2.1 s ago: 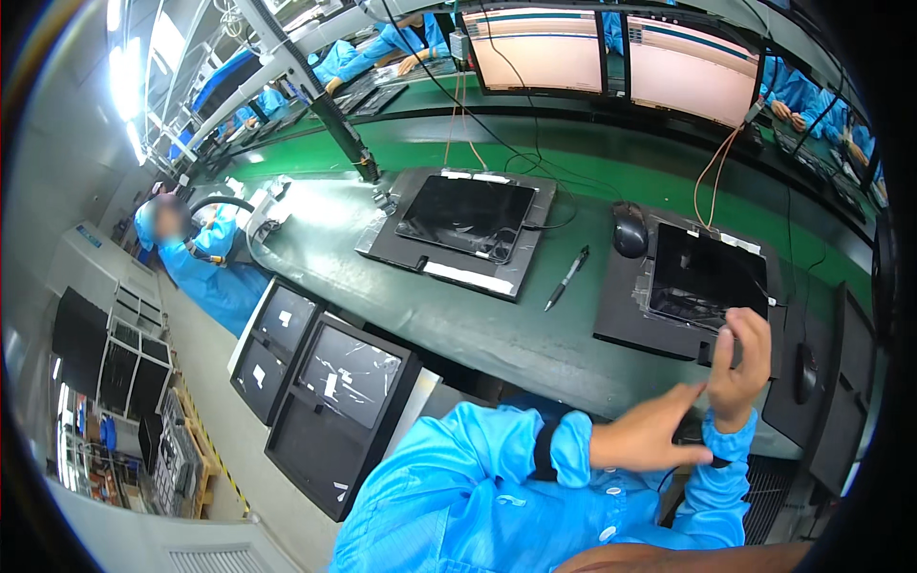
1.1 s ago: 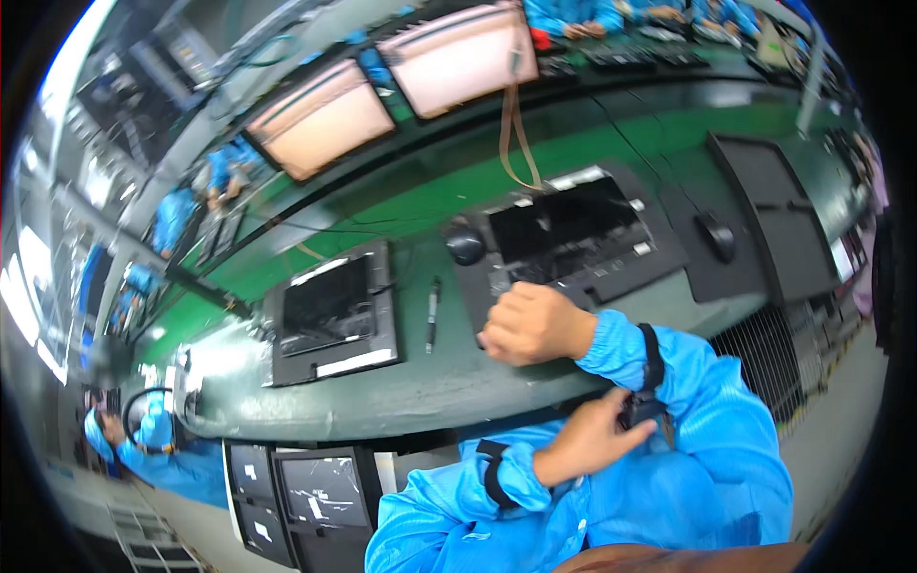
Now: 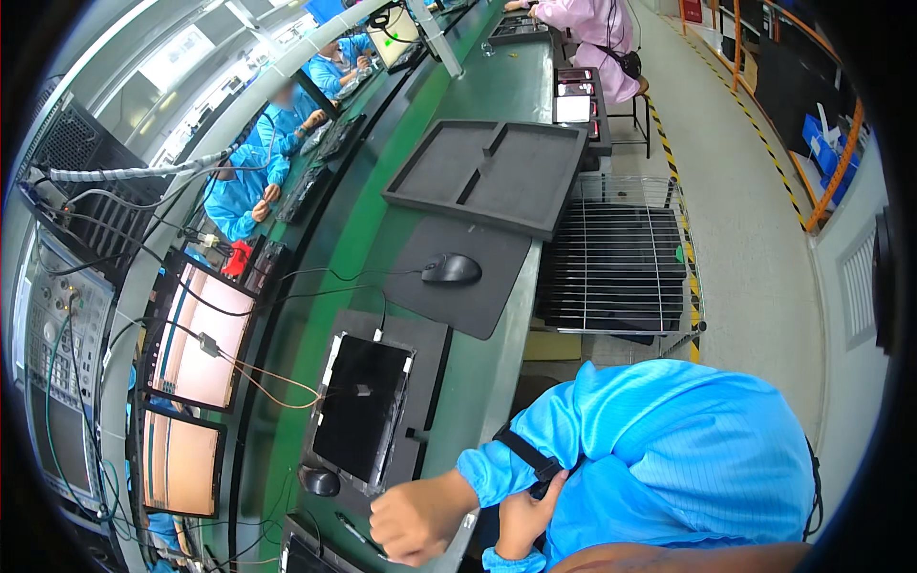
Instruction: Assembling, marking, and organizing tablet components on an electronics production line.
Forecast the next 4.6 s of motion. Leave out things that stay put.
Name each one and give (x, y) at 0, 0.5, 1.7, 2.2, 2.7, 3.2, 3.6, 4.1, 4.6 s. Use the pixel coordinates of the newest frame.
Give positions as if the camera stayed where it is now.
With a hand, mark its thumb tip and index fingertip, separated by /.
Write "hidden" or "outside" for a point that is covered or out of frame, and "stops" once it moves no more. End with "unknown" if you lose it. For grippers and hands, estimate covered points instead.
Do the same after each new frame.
left hand: (566, 473)/(545, 463) (572, 472)/(546, 458) outside outside outside (396, 563)/outside (398, 560)/(410, 571) (392, 568)/outside (394, 566)/outside
right hand: (389, 548)/(407, 537) (411, 557)/(425, 544) outside outside (480, 569)/(449, 565) (438, 481)/(437, 476) (432, 468)/(434, 462) (439, 479)/(428, 475) (435, 473)/(412, 474)

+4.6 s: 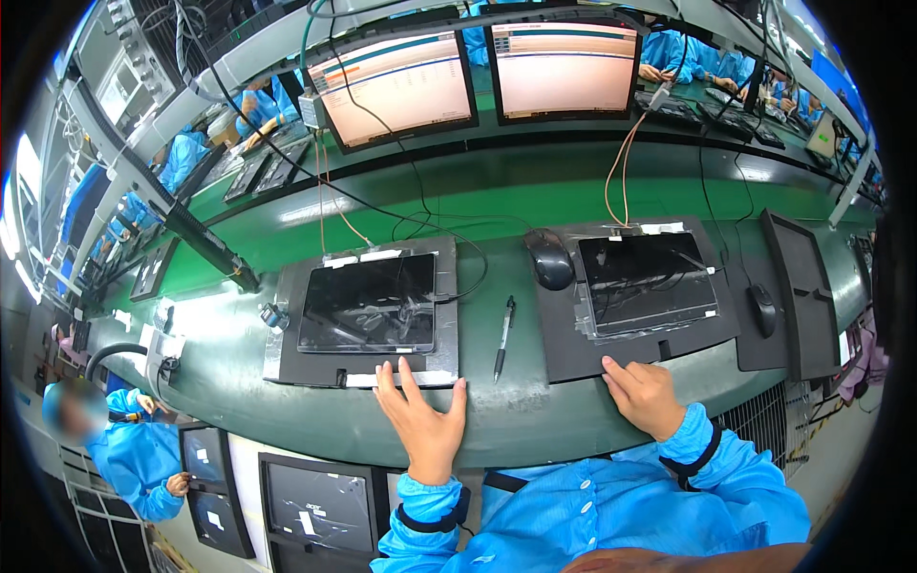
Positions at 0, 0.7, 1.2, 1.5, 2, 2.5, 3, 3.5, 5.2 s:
tablet: (368, 304) (368, 304) (368, 304) (368, 304) (368, 304) (368, 304) (368, 304) (371, 299) (461, 458)
black pen: (504, 335) (504, 335) (504, 335) (504, 335) (504, 335) (504, 335) (504, 335) (504, 335) (554, 486)
black USB cable: (444, 298) (444, 298) (444, 298) (444, 298) (444, 298) (444, 298) (444, 298) (447, 284) (463, 339)
left hand: (457, 385)/(401, 359) outside/(652, 566) outside/(661, 545) (470, 380)/(450, 346) (413, 365)/(367, 331) (402, 357)/(362, 330) (408, 355)/(370, 316) (405, 344)/(374, 298) (453, 493)/(441, 451)
right hand: (609, 381)/(606, 361) (612, 391)/(608, 384) (609, 406)/(607, 398) (605, 413)/(601, 408) (549, 424)/(545, 403) (439, 438)/(443, 428) (460, 312)/(459, 287) (445, 294)/(448, 278) (509, 495)/(500, 488)

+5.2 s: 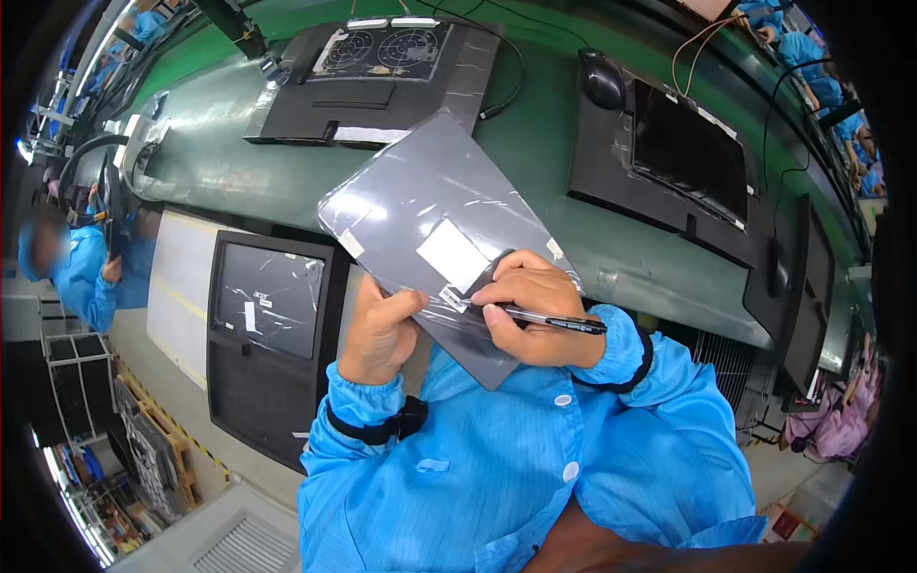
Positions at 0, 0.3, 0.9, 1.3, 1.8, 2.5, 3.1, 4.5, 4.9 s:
tablet: (444, 244) (415, 249) (257, 414) (264, 407) (244, 402) (236, 400) (230, 398) (178, 379) (165, 330)
black pen: (545, 318) (557, 314) (452, 205) (386, 145) hidden hidden hidden hidden hidden
black foam tray: (272, 347) (272, 347) (272, 347) (272, 347) (268, 347) (263, 346) (260, 346) (205, 329) (181, 295)
left hand: (420, 293)/(420, 239) (401, 299)/(398, 245) (236, 439)/(235, 414) (241, 426)/(229, 418) (343, 390)/(286, 374) unknown
right hand: (487, 314)/(480, 299) (503, 314)/(489, 304) (513, 182)/(479, 155) (388, 162)/(378, 139) (282, 93)/(279, 58) (284, 86)/(279, 59) (293, 88)/(283, 56) (314, 155)/(285, 114) (255, 104)/(248, 59)

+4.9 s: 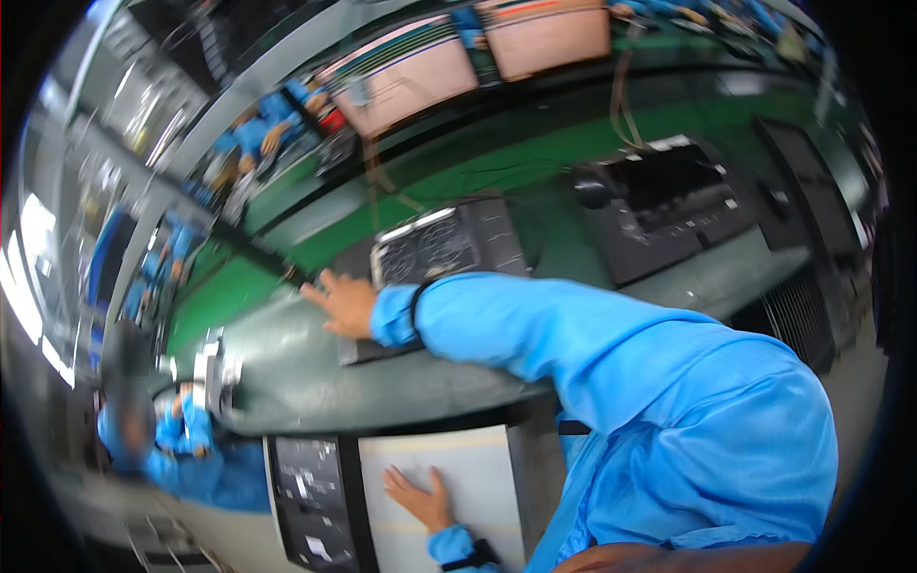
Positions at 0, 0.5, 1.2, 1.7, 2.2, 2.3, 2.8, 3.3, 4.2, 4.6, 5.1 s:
black foam tray: (814, 186) (814, 186) (814, 186) (814, 186) (814, 186) (814, 186) (812, 179) (625, 214) (455, 500) (449, 479) (453, 503)
small silver stamp: (349, 294) (369, 278) (708, 186) (561, 268) (576, 257) stops
left hand: (423, 473)/(384, 468) (426, 466)/(392, 462) (452, 447)/(447, 443) (569, 407)/(571, 405) (543, 336)/(545, 337) (545, 330)/(548, 332) (542, 330)/(545, 331) (642, 426)/(604, 346) (513, 497)/(497, 494) (501, 472)/(469, 475) (698, 268)/(680, 210)
right hand: (333, 326)/(308, 288) (389, 296)/(367, 249) (713, 196)/(707, 154) (568, 273)/(560, 247) (726, 216)/(728, 190) (790, 210)/(796, 200) (809, 222)/(814, 217) (747, 298)/(743, 294) (653, 363)/(645, 345) (732, 191)/(727, 173) (723, 177)/(720, 170)

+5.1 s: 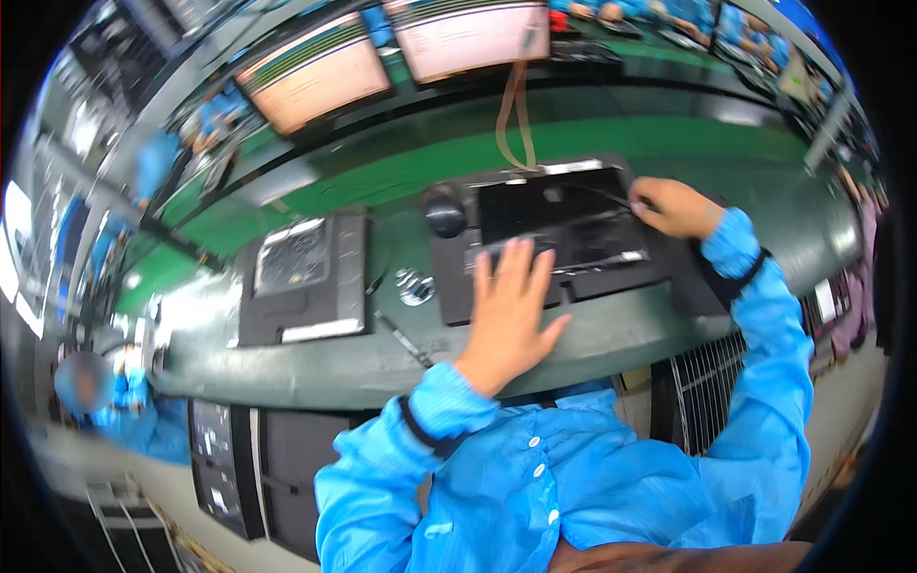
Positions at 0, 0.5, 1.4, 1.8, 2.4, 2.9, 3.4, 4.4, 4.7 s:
tablet: (562, 221) (436, 250) (309, 456) (298, 449) stops
small silver stamp: (414, 286) (414, 286) (414, 286) (414, 286) (456, 348) stops
black USB cable with white tip: (639, 203) (628, 240) (596, 320) stops
left hand: (562, 318)/(545, 252) (426, 350)/(419, 349) (300, 471)/(275, 477) (351, 435)/(336, 428) (430, 364)/(412, 327) (443, 368)/(428, 330) (400, 340)/(397, 326) (394, 329)/(394, 343) (392, 332)/(394, 347)
right hand: (640, 213)/(638, 204) (643, 245)/(642, 196) (518, 343)/(513, 330) (441, 319)/(414, 270) (461, 364)/(432, 321) (485, 363)/(459, 310) (621, 289)/(628, 294) (632, 268)/(635, 279) (625, 271)/(628, 279)

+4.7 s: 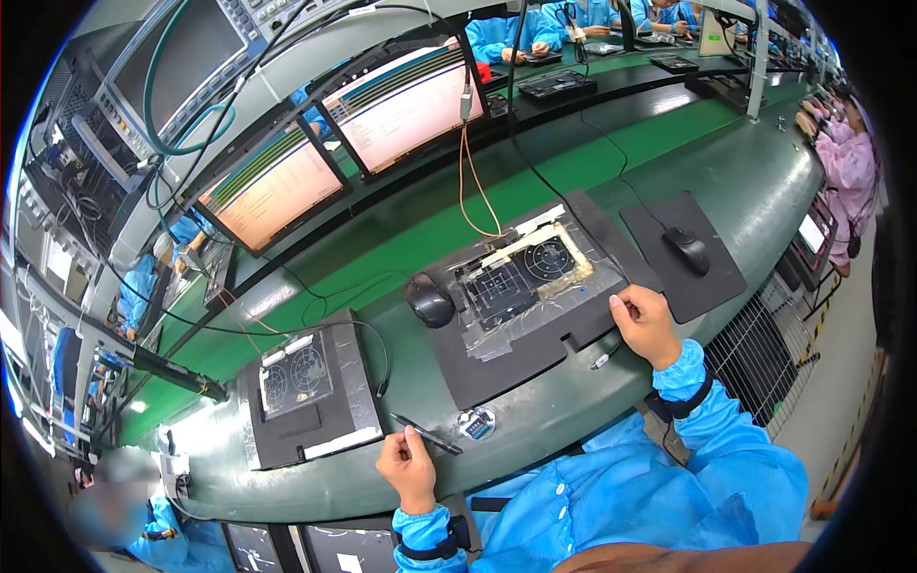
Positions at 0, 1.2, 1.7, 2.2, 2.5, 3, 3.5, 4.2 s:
left hand: (408, 427)/(414, 440) (364, 442)/(350, 426) (372, 443)/(357, 426) (388, 435)/(364, 418) (394, 434)/(368, 419) (393, 435)/(369, 420) (388, 443)/(363, 430) (378, 446)/(356, 430)
right hand: (614, 302)/(619, 308) (682, 300)/(697, 271) (663, 286)/(667, 254) (674, 268)/(671, 244) (678, 267)/(675, 243) (675, 272)/(674, 247) (665, 275)/(668, 251) (678, 269)/(686, 248)

